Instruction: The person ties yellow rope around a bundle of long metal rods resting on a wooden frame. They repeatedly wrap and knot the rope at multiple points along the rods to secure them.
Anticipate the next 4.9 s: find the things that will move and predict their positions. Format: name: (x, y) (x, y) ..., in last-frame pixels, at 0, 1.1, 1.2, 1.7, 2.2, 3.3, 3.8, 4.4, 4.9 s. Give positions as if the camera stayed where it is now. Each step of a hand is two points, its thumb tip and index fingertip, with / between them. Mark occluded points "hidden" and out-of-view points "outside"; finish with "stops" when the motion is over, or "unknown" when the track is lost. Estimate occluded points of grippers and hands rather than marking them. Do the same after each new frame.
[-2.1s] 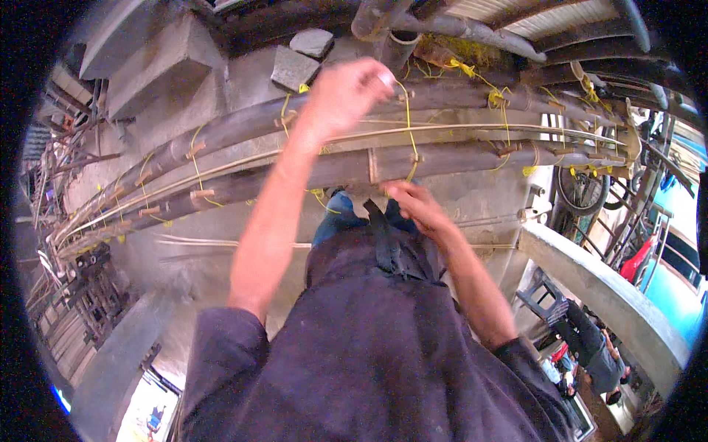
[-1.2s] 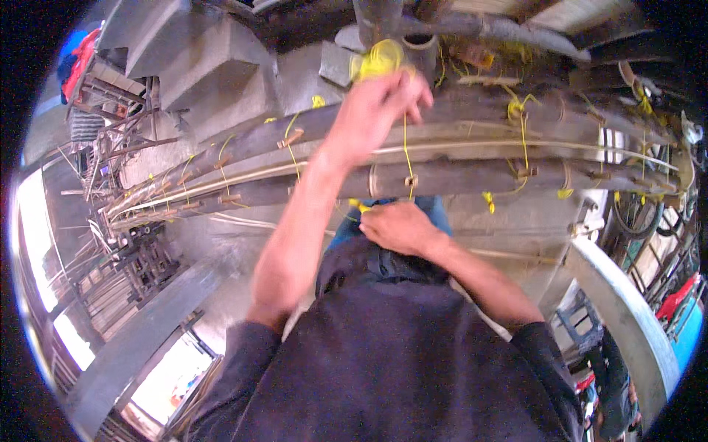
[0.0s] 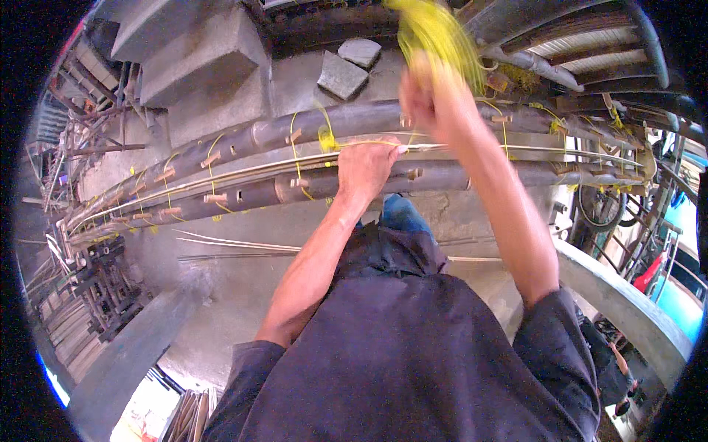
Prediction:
yellow rope with bundled ends: (431, 50) (293, 151) stops
yellow rope with bundled ends: (295, 155) (295, 155) (295, 155) (295, 155) (321, 66) (291, 132) (273, 175) (276, 125) (257, 184)
left hand: (405, 151)/(392, 154) (192, 65)/(205, 62) (188, 70)/(203, 67) (303, 161)/(308, 150) (298, 163)/(298, 160) (221, 175)/(227, 167) (222, 172)/(223, 168) (221, 101)/(229, 94) (191, 164)/(194, 156)
right hand: (413, 70)/(418, 95) (383, 272)/(388, 258) (367, 276)/(372, 261) (326, 178)/(331, 178) (281, 90)/(276, 113) (177, 193)/(182, 181) (199, 211)/(211, 211) (204, 173)/(198, 162) (228, 157)/(239, 155)

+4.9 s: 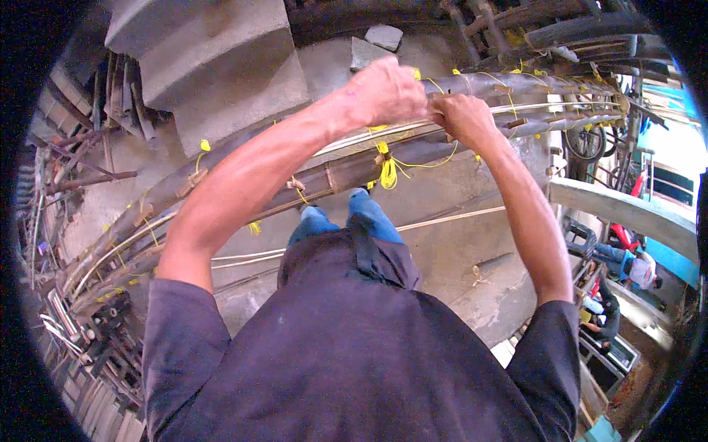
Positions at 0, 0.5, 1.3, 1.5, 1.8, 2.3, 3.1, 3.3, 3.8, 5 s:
yellow rope with bundled ends: (442, 138) (447, 118) (450, 133) (472, 100) (414, 128) (438, 109) stops
yellow rope with bundled ends: (378, 149) (378, 149) (378, 149) (378, 149) (378, 149) (378, 149) (354, 119) (424, 213) (358, 142) (371, 131)
yellow rope with bundled ends: (269, 180) (269, 180) (269, 180) (269, 180) (269, 180) (269, 180) (269, 180) (269, 180) (269, 180) (289, 171)
left hand: (412, 111)/(407, 104) (340, 100)/(326, 109) (451, 95)/(449, 102) (481, 62)/(464, 64) (418, 57)/(405, 59) (351, 66)/(344, 59) (371, 136)/(363, 135) (356, 144)/(347, 144) (321, 77)/(313, 80) (274, 103)/(281, 120)
right hand: (439, 107)/(445, 106) (464, 110)/(460, 116) (455, 175)/(454, 179) (512, 111)/(498, 123) (430, 177)/(431, 185) (478, 89)/(476, 82) (331, 67)/(342, 64) (352, 150)/(357, 157) (367, 236)/(348, 214) (292, 247)/(298, 245)

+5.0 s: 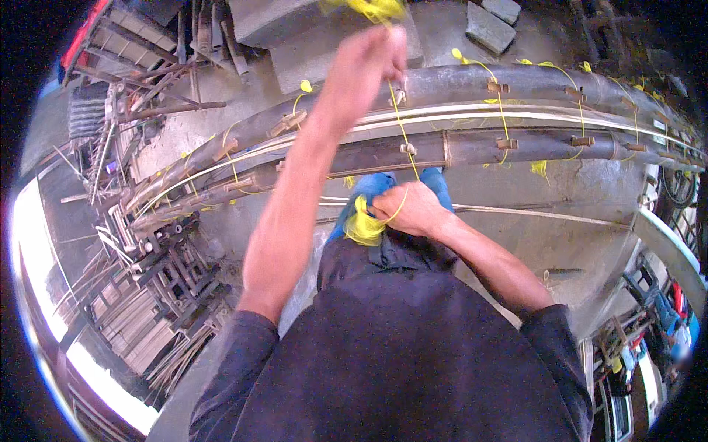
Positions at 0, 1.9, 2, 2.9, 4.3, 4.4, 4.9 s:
yellow rope with bundled ends: (402, 127) (383, 109) (393, 114) stops
yellow rope with bundled ends: (288, 142) (288, 142) (288, 142) (293, 153) (225, 231) (183, 210) (206, 183)
left hand: (401, 50)/(406, 71) (205, 12)/(227, 2) (203, 21)/(224, 7) (237, 163)/(239, 159) (194, 185)/(198, 173) (202, 181)/(203, 168) (200, 175)/(200, 175)
right hand: (387, 207)/(393, 207) (285, 247)/(290, 208) (273, 254)/(288, 206) (251, 218)/(258, 216) (197, 230)/(204, 229) (153, 217)/(154, 210) (187, 218)/(193, 218)

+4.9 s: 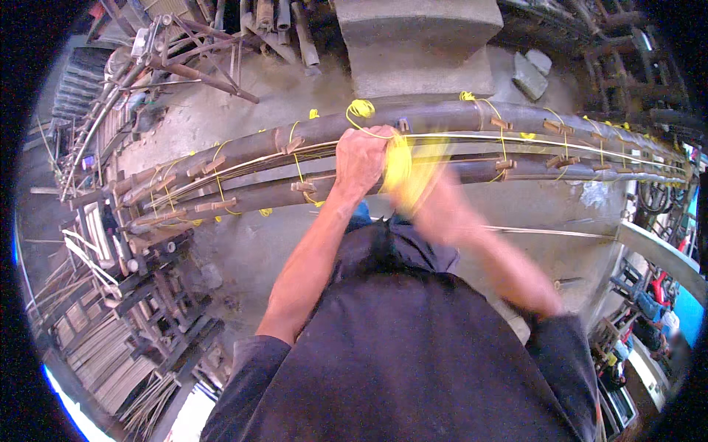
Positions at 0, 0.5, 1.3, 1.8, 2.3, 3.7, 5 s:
yellow rope with bundled ends: (396, 155) (404, 149) stops
yellow rope with bundled ends: (298, 166) (280, 154) (256, 137) (287, 149) (295, 156) stops
yellow rope with bundled ends: (219, 186) (219, 186) (219, 186) (219, 186) (219, 186) (294, 166) (239, 181)
left hand: (398, 140)/(391, 141) (409, 67)/(404, 85) (305, 152)/(300, 150) (282, 163)/(284, 161) (263, 80)/(266, 76) (250, 102)/(252, 107) (165, 145)/(170, 156)
right hand: (390, 197)/(387, 200) (377, 227)/(383, 223) (234, 99)/(238, 89) (267, 225)/(277, 218) (258, 279)/(258, 230) (229, 234)/(221, 224) (192, 243)/(196, 244)

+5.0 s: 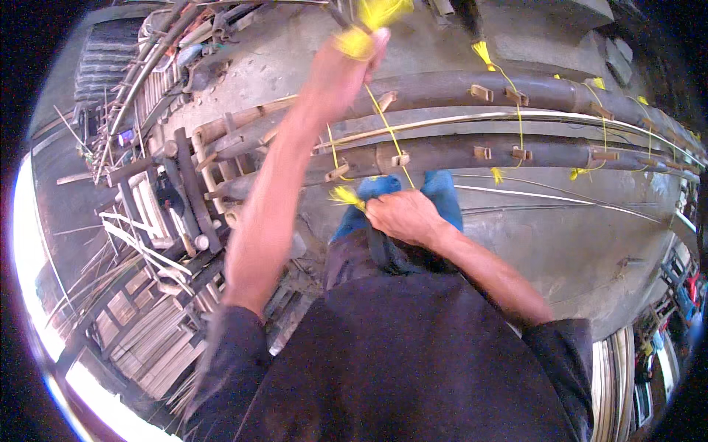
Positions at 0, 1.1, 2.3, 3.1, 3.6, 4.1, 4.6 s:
yellow rope with bundled ends: (333, 149) (342, 81) (404, 142) (404, 142) (398, 132) (414, 159) hidden
left hand: (389, 48)/(378, 72) (351, 135)/(344, 137) (376, 115)/(378, 97) (354, 60)/(343, 73) (253, 191)/(267, 198) (350, 152)/(347, 149) (625, 171)/(626, 167)
right hand: (378, 214)/(381, 215) (324, 31)/(330, 45) (451, 157)/(456, 152) (451, 179)/(454, 169) (392, 123)/(397, 118) (466, 209)/(478, 198) (508, 213)/(504, 215)

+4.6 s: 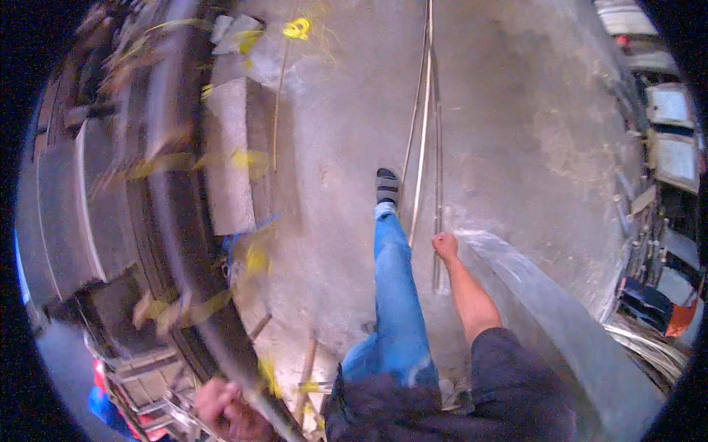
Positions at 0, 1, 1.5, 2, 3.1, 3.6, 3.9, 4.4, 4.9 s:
long thin bamboo strip: (424, 144) (493, 63) outside (113, 151) outside outside outside outside outside
left hand: (227, 399)/(223, 393) (359, 347)/(347, 325) (349, 398)/(355, 383) (291, 441)/(299, 430) (120, 355)/(113, 319) unknown
right hand: (436, 225)/(439, 225) (490, 177)/(487, 180) unknown

